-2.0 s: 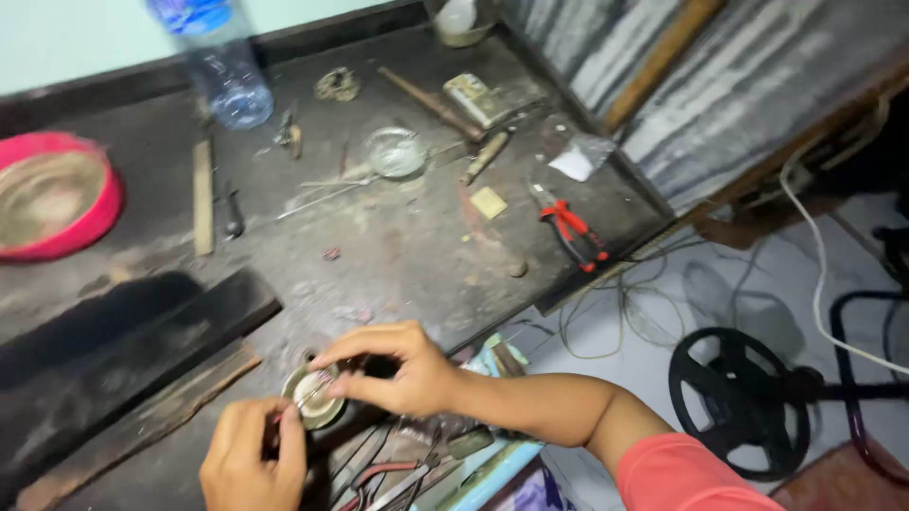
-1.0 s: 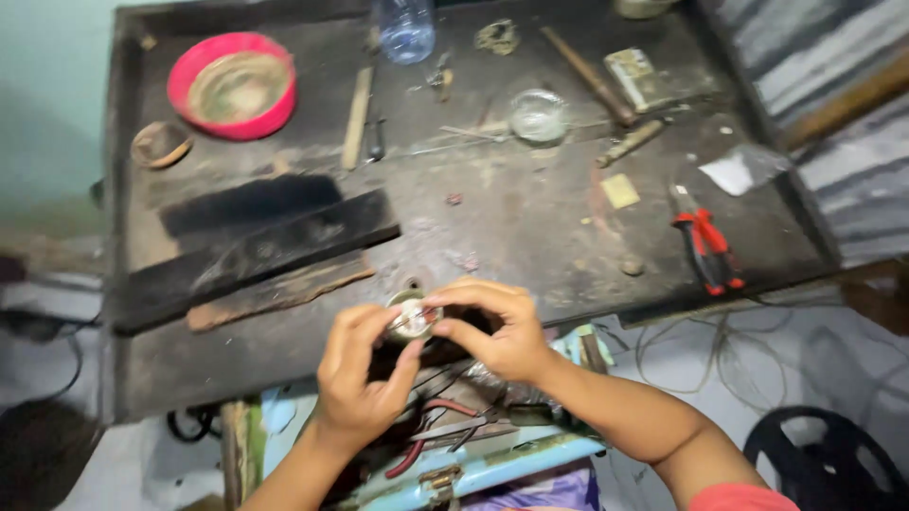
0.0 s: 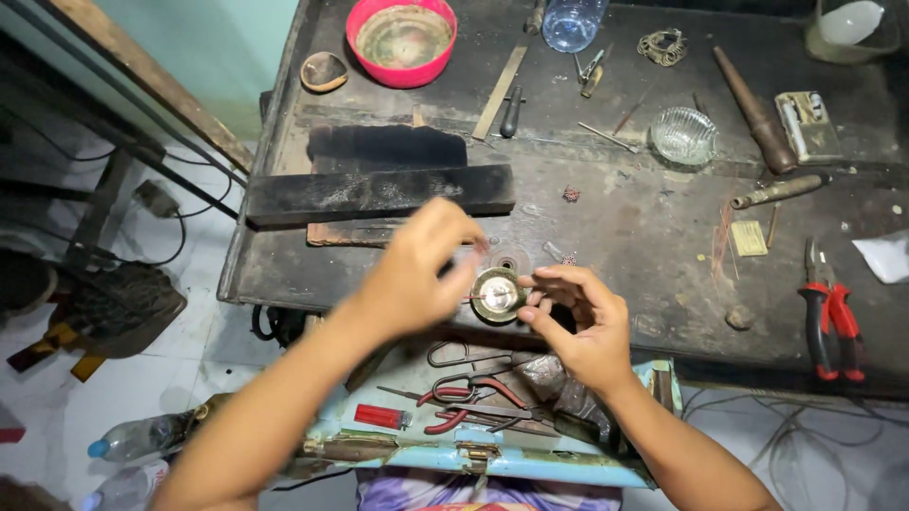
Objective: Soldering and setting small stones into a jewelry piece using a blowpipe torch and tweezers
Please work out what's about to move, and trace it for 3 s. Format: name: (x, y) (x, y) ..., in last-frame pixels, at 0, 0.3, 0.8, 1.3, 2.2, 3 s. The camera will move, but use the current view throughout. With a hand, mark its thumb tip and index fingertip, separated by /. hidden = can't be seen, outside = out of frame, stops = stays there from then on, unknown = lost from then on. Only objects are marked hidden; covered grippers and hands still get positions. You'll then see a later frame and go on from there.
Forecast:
small copper jewelry piece: (481, 248) (440, 180) (447, 185) stops
left hand: (476, 251)/(485, 241) (432, 191)/(435, 176) (440, 196)/(438, 181) (444, 199)/(440, 181) (447, 198)/(444, 182) (454, 331)/(451, 330)
right hand: (521, 309)/(537, 275) (524, 299)/(540, 269) (523, 301)/(535, 275) (521, 301)/(534, 273) (518, 299)/(530, 273) (578, 416)/(581, 424)

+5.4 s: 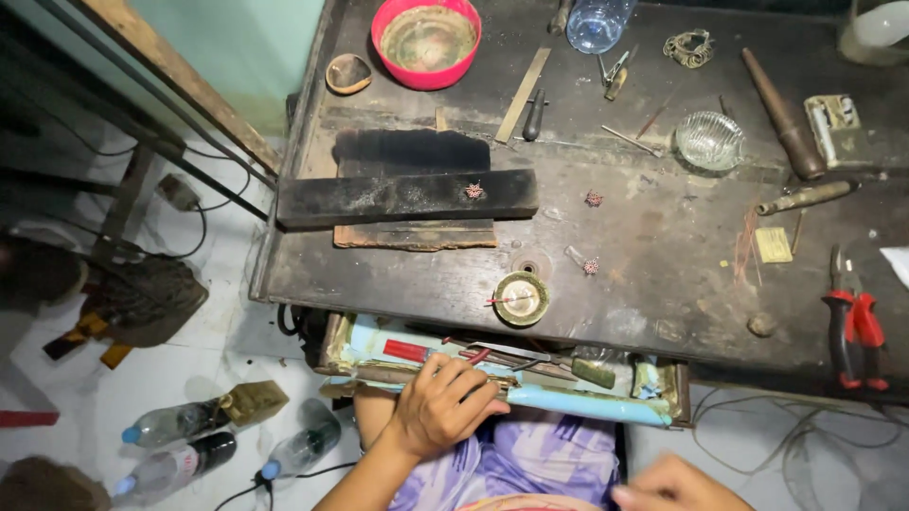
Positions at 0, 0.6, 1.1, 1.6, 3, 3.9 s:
metal blowpipe torch: hidden hidden (194, 234) (300, 360) (501, 324) (489, 328)
red lighter: (409, 351) (409, 351) (409, 351) (409, 351) (453, 279) (466, 275)
left hand: (508, 402)/(497, 386) (204, 197)/(207, 184) (200, 234)/(208, 228) (333, 385)/(338, 373) (431, 241)/(464, 274) (455, 247)/(477, 279)
right hand: (610, 492)/(613, 498) (506, 432)/(536, 437) (499, 432)/(496, 424) (374, 431)/(372, 414) (493, 416)/(518, 347) (475, 419)/(505, 346)

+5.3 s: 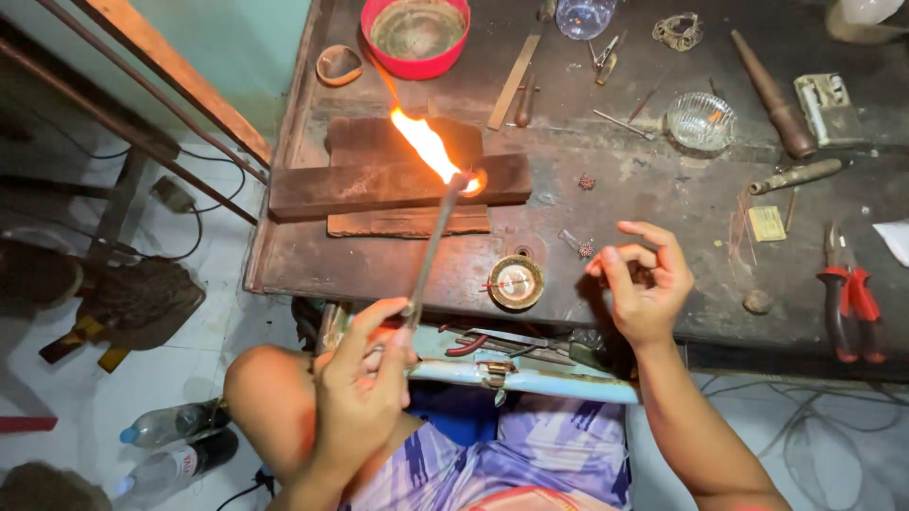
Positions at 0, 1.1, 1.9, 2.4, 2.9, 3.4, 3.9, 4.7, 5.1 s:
metal blowpipe torch: (419, 291) (401, 277) (404, 276) (421, 274) (412, 266) (394, 271) (403, 278) (395, 275) (399, 267)
left hand: (404, 342)/(400, 302) (393, 327)/(387, 288) (393, 320)/(391, 280) (403, 316)/(404, 274) (399, 310)/(397, 267) (385, 317)/(379, 273) (388, 322)/(384, 278) (385, 319)/(379, 275) (388, 312)/(383, 267)
right hand: (606, 254)/(623, 227) (619, 258)/(635, 234) (618, 258)/(633, 235) (623, 258)/(636, 234) (631, 255)/(638, 233) stops

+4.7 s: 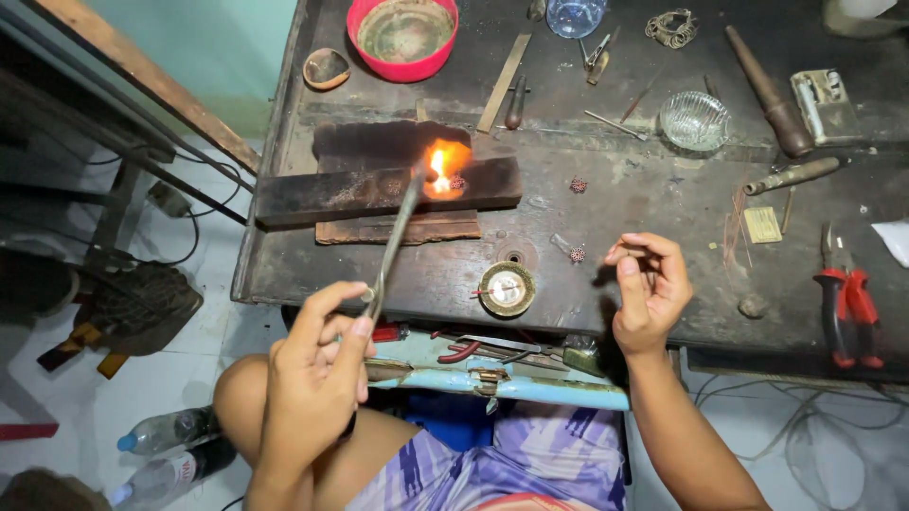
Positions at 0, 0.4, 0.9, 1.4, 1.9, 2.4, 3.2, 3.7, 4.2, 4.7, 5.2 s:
metal blowpipe torch: (379, 287) (383, 279) (389, 275) (402, 277) (396, 296) (381, 282) (383, 289) (390, 270) (403, 278) (406, 288) (407, 291)
left hand: (370, 332)/(363, 287) (373, 325)/(367, 279) (377, 320)/(372, 275) (387, 319)/(385, 276) (381, 338)/(378, 295) (367, 330)/(361, 287) (370, 335)/(365, 293) (377, 318)/(372, 271) (386, 322)/(384, 278) (389, 331)/(389, 288) (389, 335)/(390, 293)

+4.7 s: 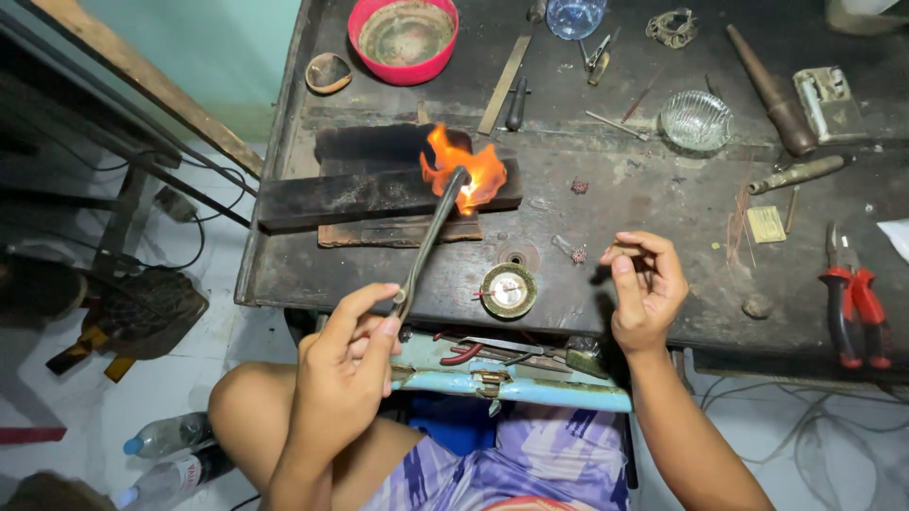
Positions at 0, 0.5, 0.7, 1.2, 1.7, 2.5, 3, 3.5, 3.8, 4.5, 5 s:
metal blowpipe torch: (408, 290) (409, 293) (404, 273) (406, 283) (402, 291) (386, 274) (395, 270) (401, 279) (391, 297) (402, 302) (385, 294)
left hand: (391, 333)/(390, 290) (391, 337)/(392, 295) (390, 316)/(388, 272) (389, 326)/(389, 284) (387, 333)/(386, 291) (373, 321)/(367, 278) (383, 318)/(379, 274) (385, 323)/(382, 280) (378, 341)/(373, 299) (388, 347)/(385, 306) (373, 339)/(368, 298)

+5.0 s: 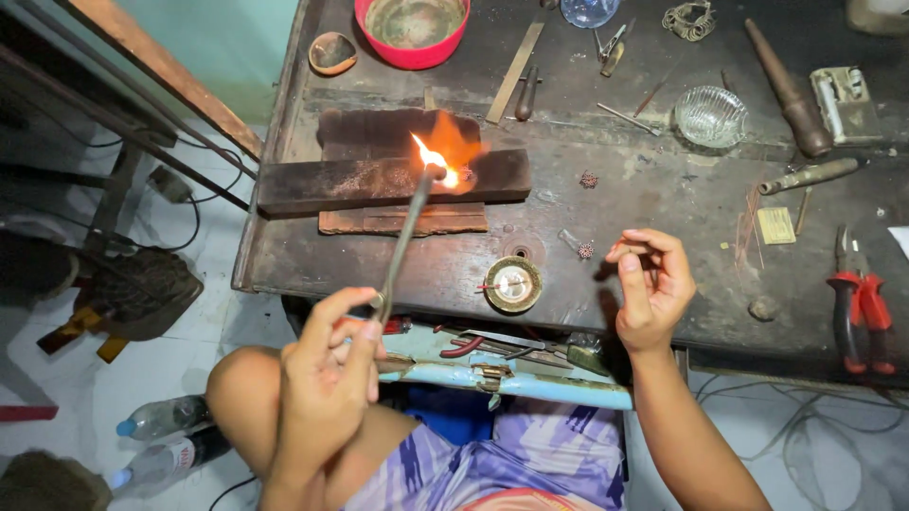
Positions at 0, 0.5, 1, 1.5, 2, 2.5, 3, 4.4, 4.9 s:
metal blowpipe torch: (388, 291) (396, 305) (398, 307) (400, 311) (402, 314) (354, 267) (349, 274) (379, 304) (394, 308)
left hand: (376, 337)/(371, 295) (385, 349)/(375, 307) (382, 347)/(369, 309) (392, 354)/(382, 317) (397, 355)/(386, 319) (337, 286)/(333, 250) (339, 309)/(327, 270) (376, 348)/(357, 313) (389, 347)/(373, 316)

